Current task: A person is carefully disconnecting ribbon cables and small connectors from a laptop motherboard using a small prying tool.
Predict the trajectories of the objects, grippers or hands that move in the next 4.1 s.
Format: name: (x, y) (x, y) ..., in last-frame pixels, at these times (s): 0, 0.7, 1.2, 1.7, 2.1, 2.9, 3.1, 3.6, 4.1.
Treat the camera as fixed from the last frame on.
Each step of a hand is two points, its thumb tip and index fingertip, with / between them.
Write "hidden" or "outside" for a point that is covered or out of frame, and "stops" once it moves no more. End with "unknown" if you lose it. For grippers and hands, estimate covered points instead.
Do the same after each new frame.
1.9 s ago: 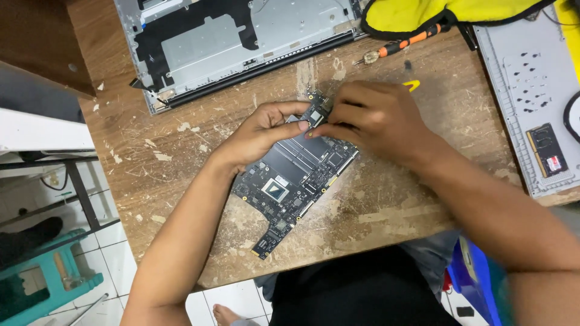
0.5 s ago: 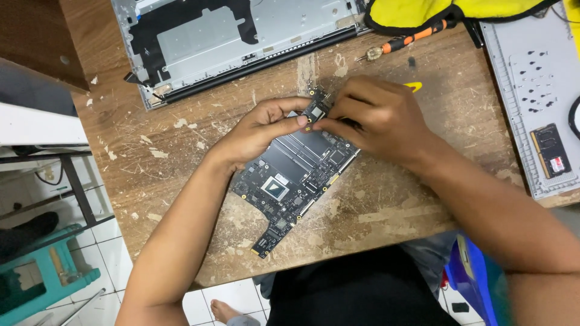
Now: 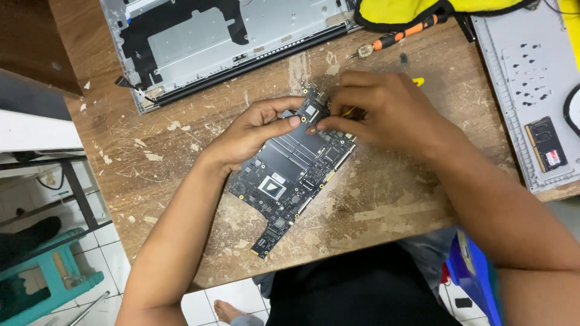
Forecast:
black laptop motherboard: (292, 168) (294, 168) (292, 168) (291, 166) (295, 162) (300, 156) (299, 154) (298, 160) (287, 176)
small yellow-handled brush: (362, 108) (369, 105) (359, 113) (359, 116) (357, 117) (371, 128) (372, 109) (370, 109) (351, 110)
left hand: (297, 124)/(309, 99) (299, 129)/(311, 104) (300, 121)/(308, 112) (295, 110)/(294, 104) (290, 104)/(287, 95) (282, 98)/(280, 94) (284, 98)/(279, 101) (289, 101)/(292, 99) (302, 126)/(313, 117)
right hand: (320, 130)/(335, 118) (329, 126)/(349, 115) (330, 128)/(359, 120) (331, 123)/(365, 119) (330, 120)/(355, 118) (336, 108)/(358, 115) (343, 107)/(356, 113) (345, 110)/(342, 106) (332, 132)/(329, 131)

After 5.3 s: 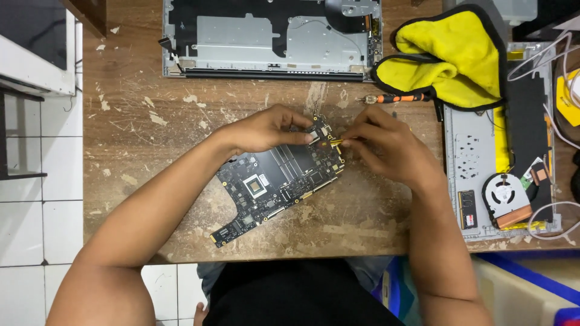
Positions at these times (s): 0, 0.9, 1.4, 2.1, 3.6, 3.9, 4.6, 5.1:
black laptop motherboard: (281, 177) (283, 176) (280, 177) (294, 169) (296, 168) (293, 170) stops
small yellow-handled brush: (357, 139) (364, 159) (360, 159) (362, 162) (359, 139) (363, 134) (376, 135) (368, 143)
left hand: (310, 138)/(321, 131) (305, 134)/(317, 133) (306, 133)/(319, 132) (302, 112)/(309, 117) (306, 113)/(311, 121) (305, 112)/(312, 119) (305, 112)/(309, 121) (301, 115)/(306, 123)
right hand: (345, 140)/(343, 139) (348, 162)/(355, 165) (340, 161)/(346, 164) (347, 151)/(352, 157) (341, 136)/(347, 134) (348, 132)/(353, 130) (360, 131)/(367, 132) (351, 139)/(360, 142)

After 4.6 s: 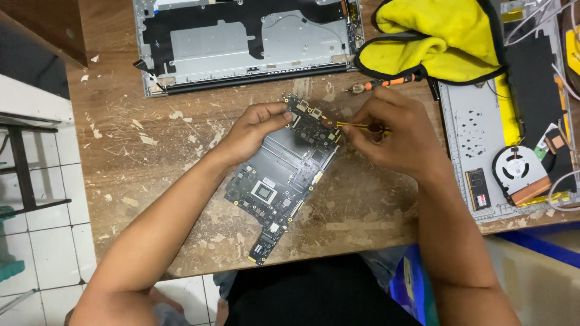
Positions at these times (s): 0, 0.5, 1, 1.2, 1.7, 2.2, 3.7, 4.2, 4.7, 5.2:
small yellow-handled brush: (364, 127) (358, 135) (349, 134) (346, 131) (360, 136) (355, 135) (357, 127) (349, 135) (337, 150) (334, 146)
left hand: (288, 113)/(294, 122) (286, 116)/(292, 124) (291, 119)/(298, 126) (288, 117)/(296, 125) (287, 115)/(296, 121) (284, 116)/(292, 122) (291, 128)/(305, 127) (291, 128)/(304, 127) (294, 135)/(306, 128) (298, 142)/(309, 133)
right hand: (347, 125)/(354, 125) (340, 134)/(350, 135) (328, 131)/(338, 132) (324, 127)/(334, 128) (343, 132)/(356, 132) (334, 127)/(348, 131) (338, 117)/(352, 124) (329, 129)/(341, 135) (316, 139)/(328, 145) (314, 136)/(321, 140)

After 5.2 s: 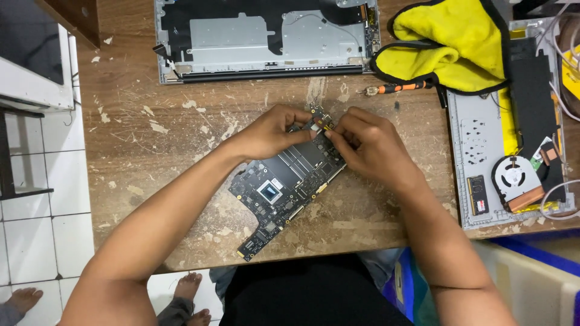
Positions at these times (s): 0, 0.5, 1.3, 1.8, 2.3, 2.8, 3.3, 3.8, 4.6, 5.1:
small yellow-handled brush: (349, 145) (354, 137) (356, 132) (360, 129) (362, 123) (357, 134) (356, 129) (353, 131) (370, 122) (374, 119)
left hand: (313, 139)/(323, 131) (315, 142)/(326, 137) (313, 145)/(323, 140) (311, 152)/(322, 145) (314, 146)/(325, 140) (311, 154)/(324, 141) (311, 153)/(323, 137) (311, 156)/(323, 138) (310, 146)/(322, 133) (309, 146)/(322, 131)
right hand: (330, 133)/(337, 138) (331, 133)/(336, 135) (331, 127)/(340, 128) (326, 130)/(340, 134) (328, 119)/(344, 121) (324, 135)/(339, 136) (321, 124)/(335, 131) (318, 127)/(334, 134) (338, 117)/(355, 120) (342, 118)/(359, 120)

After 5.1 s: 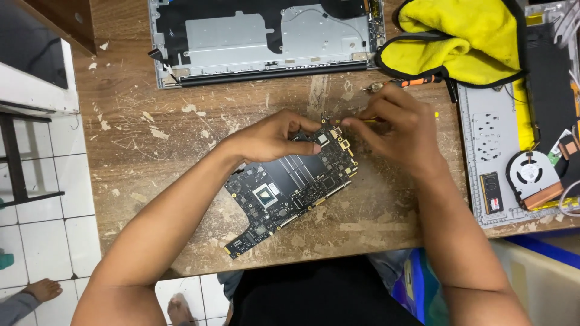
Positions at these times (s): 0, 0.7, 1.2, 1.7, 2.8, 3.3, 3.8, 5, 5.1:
small yellow-handled brush: (381, 119) (358, 134) (366, 128) (370, 141) (360, 151) (360, 151) (363, 160) stops
left hand: (314, 149)/(327, 132) (312, 151)/(327, 138) (312, 140)/(322, 127) (314, 140)/(308, 127) unknown
right hand: (346, 118)/(364, 120) (342, 129)/(343, 124) (349, 120)/(343, 111) (348, 137)/(348, 128) (340, 148)/(344, 142) (342, 146)/(343, 142) (347, 148)/(345, 147) (342, 148)/(351, 146) (343, 147)/(352, 145)

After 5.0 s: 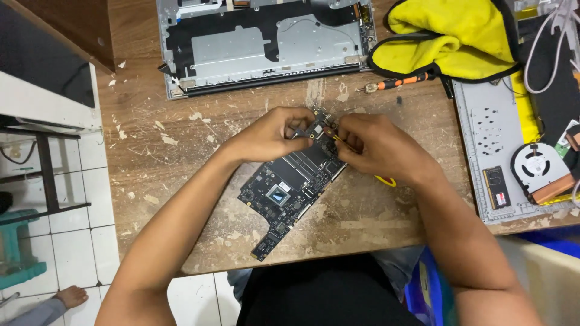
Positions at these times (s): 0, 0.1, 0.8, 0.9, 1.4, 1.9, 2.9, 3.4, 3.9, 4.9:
small yellow-handled brush: (359, 157) (359, 155) (354, 127) (356, 125) (349, 135) (349, 127) (361, 125) (349, 117) (350, 125) (358, 118)
left hand: (312, 141)/(323, 131) (312, 142)/(325, 130) (308, 139)/(324, 120) (308, 137)/(324, 118) (302, 140)/(322, 124) (298, 149)/(314, 133) (299, 140)/(320, 123) (300, 141)/(321, 122) (301, 142)/(320, 127) (302, 143)/(319, 128)
right hand: (337, 147)/(345, 145) (338, 145)/(346, 144) (331, 124)/(334, 123) (333, 122)/(334, 120) (328, 134)/(331, 130) (321, 125)/(325, 126) (341, 125)/(345, 124) (335, 117)/(335, 118) (326, 127)/(329, 127) (332, 119)/(335, 116)

